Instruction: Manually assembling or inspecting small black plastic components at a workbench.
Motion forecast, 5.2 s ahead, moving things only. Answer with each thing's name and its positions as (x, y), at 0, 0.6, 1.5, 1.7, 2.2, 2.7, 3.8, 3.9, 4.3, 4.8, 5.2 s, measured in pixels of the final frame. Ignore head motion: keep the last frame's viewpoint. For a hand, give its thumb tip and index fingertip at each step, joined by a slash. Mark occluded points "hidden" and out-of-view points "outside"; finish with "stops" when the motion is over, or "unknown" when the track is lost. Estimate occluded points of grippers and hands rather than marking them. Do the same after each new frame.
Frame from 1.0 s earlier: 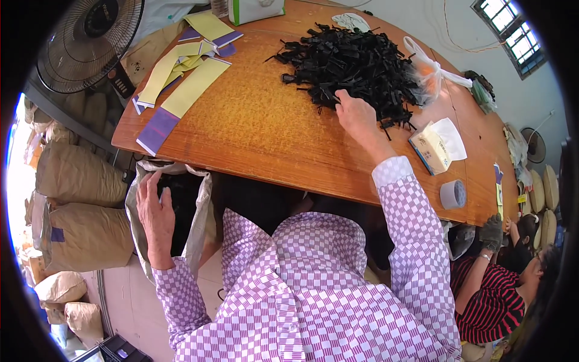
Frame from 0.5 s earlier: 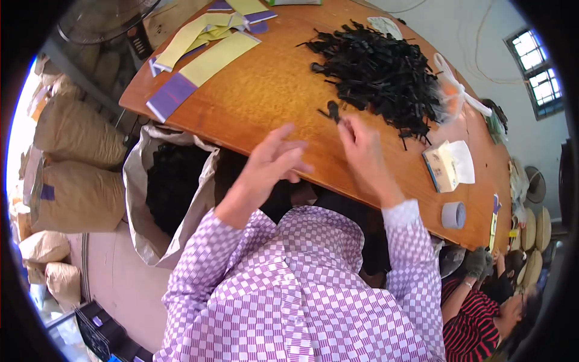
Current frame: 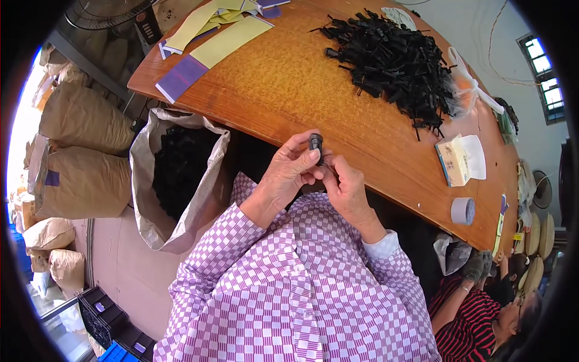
small black plastic component: (316, 146) (316, 156) (304, 146) (306, 150) (315, 169) (310, 166) (295, 183) (300, 185) (295, 187) (292, 187) hidden
left hand: (312, 151)/(317, 133) (318, 166)/(322, 145) (304, 151)/(306, 134) (301, 153)/(308, 137) (317, 180)/(325, 155) (312, 177)/(316, 158) (304, 160)/(311, 168) (310, 165)/(318, 170) (310, 152)/(325, 152) (311, 160)/(322, 154) (310, 158)/(323, 167)
right hand: (324, 169)/(325, 161) (324, 162)/(319, 150) (324, 163)/(320, 156) (329, 162)/(325, 160) (321, 166)/(321, 169) (319, 173)/(315, 178) (372, 99)/(374, 89) (371, 104)/(372, 93) (343, 164)/(335, 152) (330, 176)/(330, 159) (338, 156)/(329, 151)

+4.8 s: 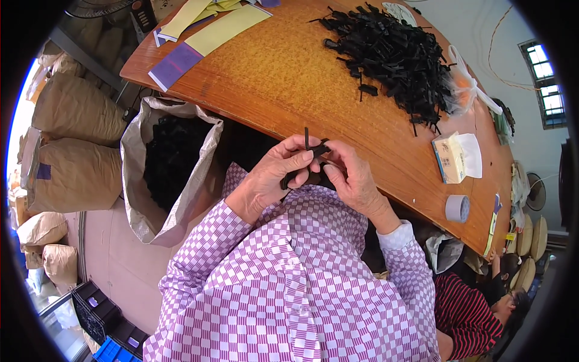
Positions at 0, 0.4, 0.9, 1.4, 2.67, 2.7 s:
small black plastic component: (288, 179) hidden hidden hidden (288, 192) (288, 193)
left hand: (308, 151)/(320, 146) (307, 149)/(320, 159) (317, 162)/(322, 150) (311, 162)/(318, 144) (308, 157)/(314, 138) (310, 159)/(316, 140)
right hand: (327, 168)/(327, 151) (336, 148)/(326, 143) (336, 155)/(322, 150) (318, 159)/(310, 150) (327, 155)/(320, 154) (327, 154)/(321, 153)

